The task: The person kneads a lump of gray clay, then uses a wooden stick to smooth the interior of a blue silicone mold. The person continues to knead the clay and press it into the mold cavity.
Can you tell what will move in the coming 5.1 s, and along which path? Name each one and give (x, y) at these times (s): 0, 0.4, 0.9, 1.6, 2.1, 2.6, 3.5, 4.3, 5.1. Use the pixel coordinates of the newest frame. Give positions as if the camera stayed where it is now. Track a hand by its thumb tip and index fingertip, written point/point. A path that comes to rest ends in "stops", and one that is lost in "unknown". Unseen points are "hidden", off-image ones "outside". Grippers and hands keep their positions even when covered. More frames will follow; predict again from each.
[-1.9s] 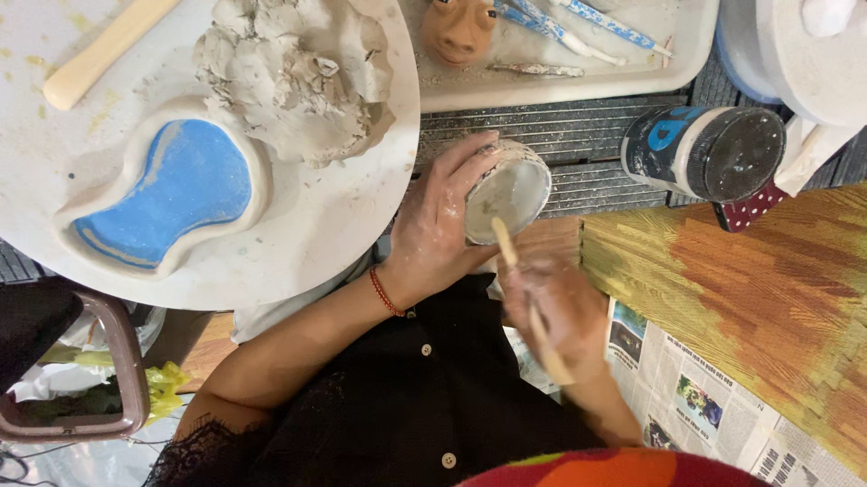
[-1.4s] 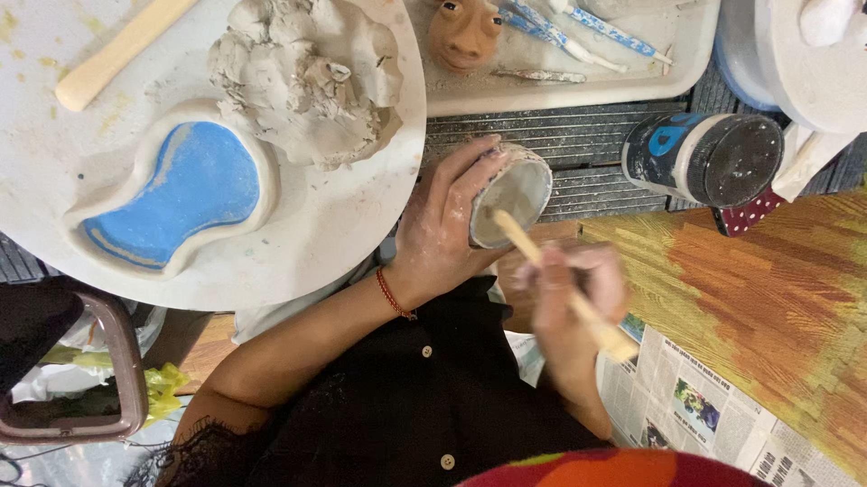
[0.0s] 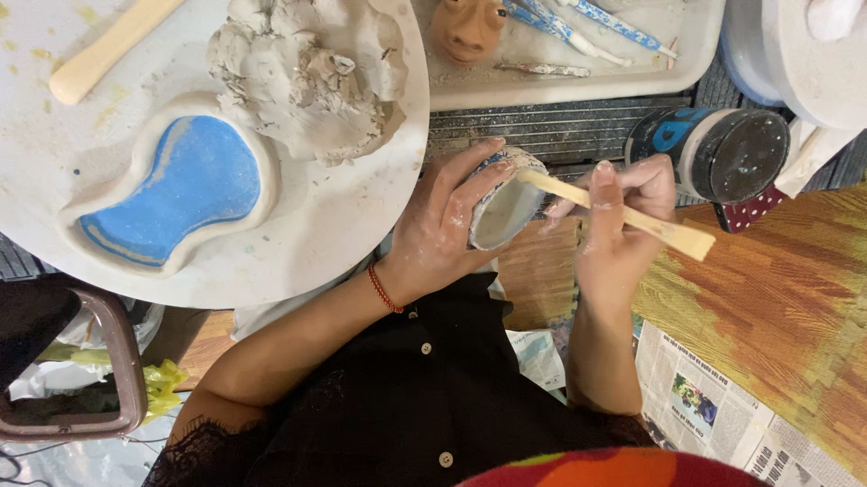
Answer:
small clay-stained plastic cup: (507, 200) (503, 203) (500, 208) (495, 188) (512, 203) (496, 212) (516, 196) (522, 180) (522, 180)
wooden sculpting stick: (614, 211) (620, 204) (591, 200) (533, 265) (625, 232) (527, 207) (620, 224) (616, 238) (625, 241)
left hand: (513, 237)/(505, 164) (507, 243)/(503, 165) (510, 252)/(508, 160) (519, 259)/(502, 147) (508, 254)/(503, 147) (509, 261)/(511, 154) (519, 251)/(505, 147) (531, 230)/(536, 202) (519, 218)/(534, 191)
right hand: (603, 168)/(612, 186) (593, 159)/(605, 183) (538, 143)/(561, 171) (496, 214)/(502, 235) (586, 205)/(608, 214) (483, 187)/(514, 185) (616, 203)/(619, 210) (599, 234)/(602, 221) (626, 241)/(626, 228)

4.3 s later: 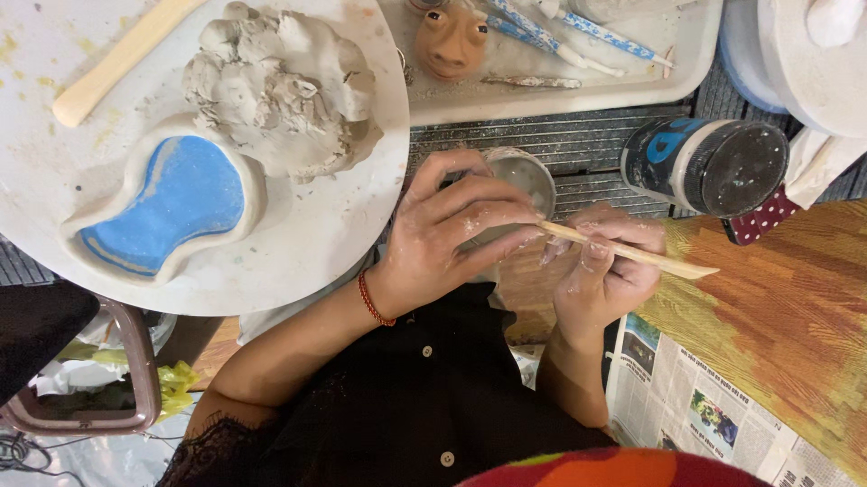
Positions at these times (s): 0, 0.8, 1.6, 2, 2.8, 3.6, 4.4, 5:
wooden sculpting stick: (616, 248) (625, 251) (617, 239) (616, 231) (617, 228) (624, 232) (620, 211) (598, 236)
left hand: (528, 238)/(530, 210) (515, 226)/(528, 200) (528, 236)/(539, 205) (519, 232)/(542, 202) (526, 232)/(531, 213) (507, 221)/(527, 188) (515, 225)/(527, 194) (509, 219)/(522, 189)
right hand: (597, 243)/(603, 229) (625, 252)/(627, 238) (621, 216)/(618, 224) (627, 208)/(617, 226) (631, 198)/(633, 219) (645, 201)/(623, 219) (670, 190)/(615, 199) (614, 249)/(617, 225)

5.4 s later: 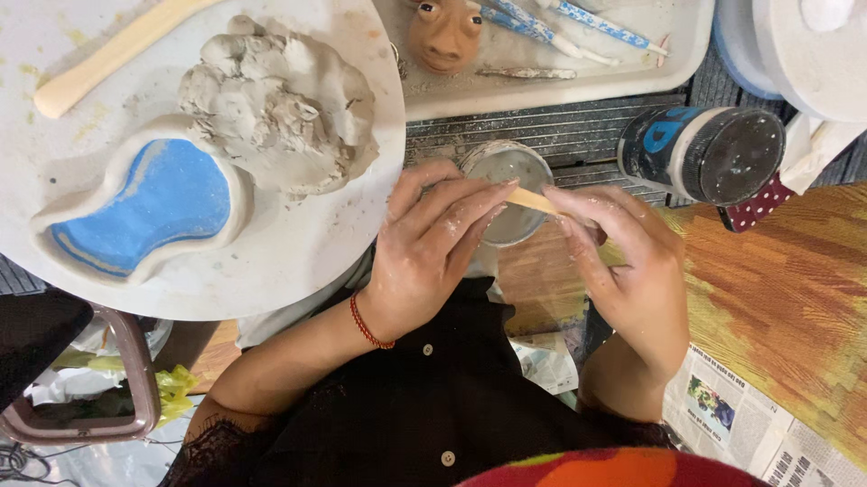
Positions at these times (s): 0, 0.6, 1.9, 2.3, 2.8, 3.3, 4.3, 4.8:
wooden sculpting stick: (576, 218) (578, 211) (572, 214) (576, 216) (577, 212) (576, 201) stops
left hand: (491, 215)/(507, 181) (481, 231)/(504, 186) (481, 218)/(500, 176) (483, 218)/(506, 175) (476, 214)/(503, 163) (481, 215)/(511, 172) stops
right hand: (562, 223)/(554, 188) (527, 202)/(557, 190) (545, 216)/(542, 180) (543, 210)/(541, 184) (545, 203)/(550, 184) (529, 204)/(544, 193) (508, 202)/(540, 192) (522, 207)/(531, 184)

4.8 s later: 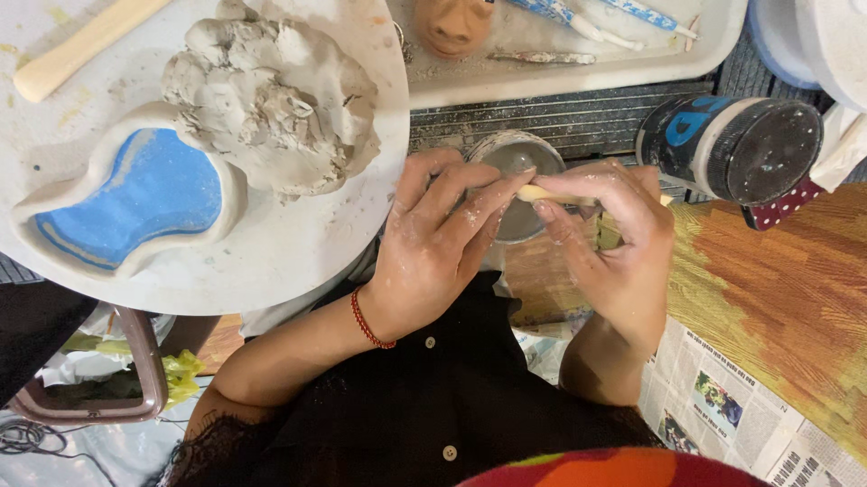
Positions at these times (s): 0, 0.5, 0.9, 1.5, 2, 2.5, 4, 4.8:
wooden sculpting stick: (591, 200) (597, 198) (590, 195) (592, 195) (604, 196) (611, 202) (617, 241) (619, 221)
left hand: (493, 215)/(524, 168) (496, 221)/(526, 176) (490, 212)/(521, 165) (495, 215)/(524, 172) (515, 226)/(526, 198) (504, 222)/(512, 202) (524, 252)/(526, 225) (526, 233)/(521, 214)
right hand: (535, 206)/(546, 182) (528, 204)/(553, 195) (531, 201)/(539, 187) (521, 201)/(542, 194) (524, 207)/(574, 195) (547, 215)/(583, 211) (531, 237)/(586, 228) (549, 217)/(586, 222)

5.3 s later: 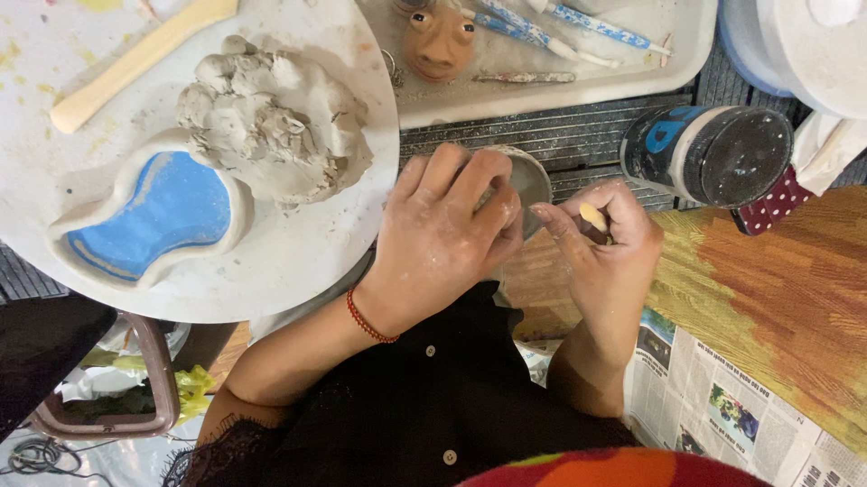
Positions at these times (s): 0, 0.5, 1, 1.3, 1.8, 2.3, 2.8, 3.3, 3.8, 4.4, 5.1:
wooden sculpting stick: (597, 221) (601, 239) (601, 254) (596, 255) (617, 245) (611, 237) (603, 238) (589, 230) (595, 219) (583, 210) (571, 205)
left hand: (504, 213)/(501, 203) (518, 221)/(520, 202) (509, 222)/(517, 201) (510, 227)/(520, 207) (496, 247)/(529, 219) (472, 243)/(526, 216) (474, 248)/(520, 217) (478, 244)/(516, 215) (446, 227)/(518, 198) (452, 233)/(504, 189) (433, 238)/(476, 192)
right hand: (539, 207)/(570, 218) (551, 215)/(556, 204) (533, 222)/(549, 206) (533, 219)/(550, 205) (539, 228)/(559, 202) (535, 226)/(548, 209) (532, 225)/(541, 205) (536, 208)/(541, 192) (534, 211)/(537, 188) (527, 215)/(534, 191) (518, 216)/(530, 198)

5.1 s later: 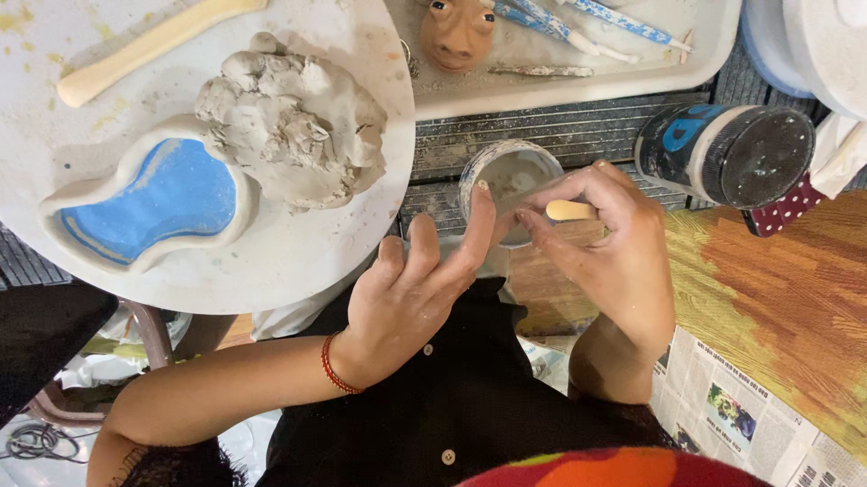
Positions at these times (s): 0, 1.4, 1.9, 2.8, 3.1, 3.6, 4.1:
wooden sculpting stick: (583, 211) (573, 215) (571, 234) (593, 242) (596, 240) (592, 230) (589, 223)
left hand: (441, 240)/(486, 195) (505, 247)/(528, 202) (504, 218)/(514, 212) (519, 219)/(501, 201) (510, 220)/(501, 194) (503, 224)/(501, 203) (506, 223)/(504, 201)
right hand: (528, 220)/(541, 202) (555, 213)/(549, 183) (529, 209)/(541, 203) (532, 219)/(545, 192) (522, 231)/(539, 203) (520, 230)/(543, 203) (521, 222)/(542, 212)

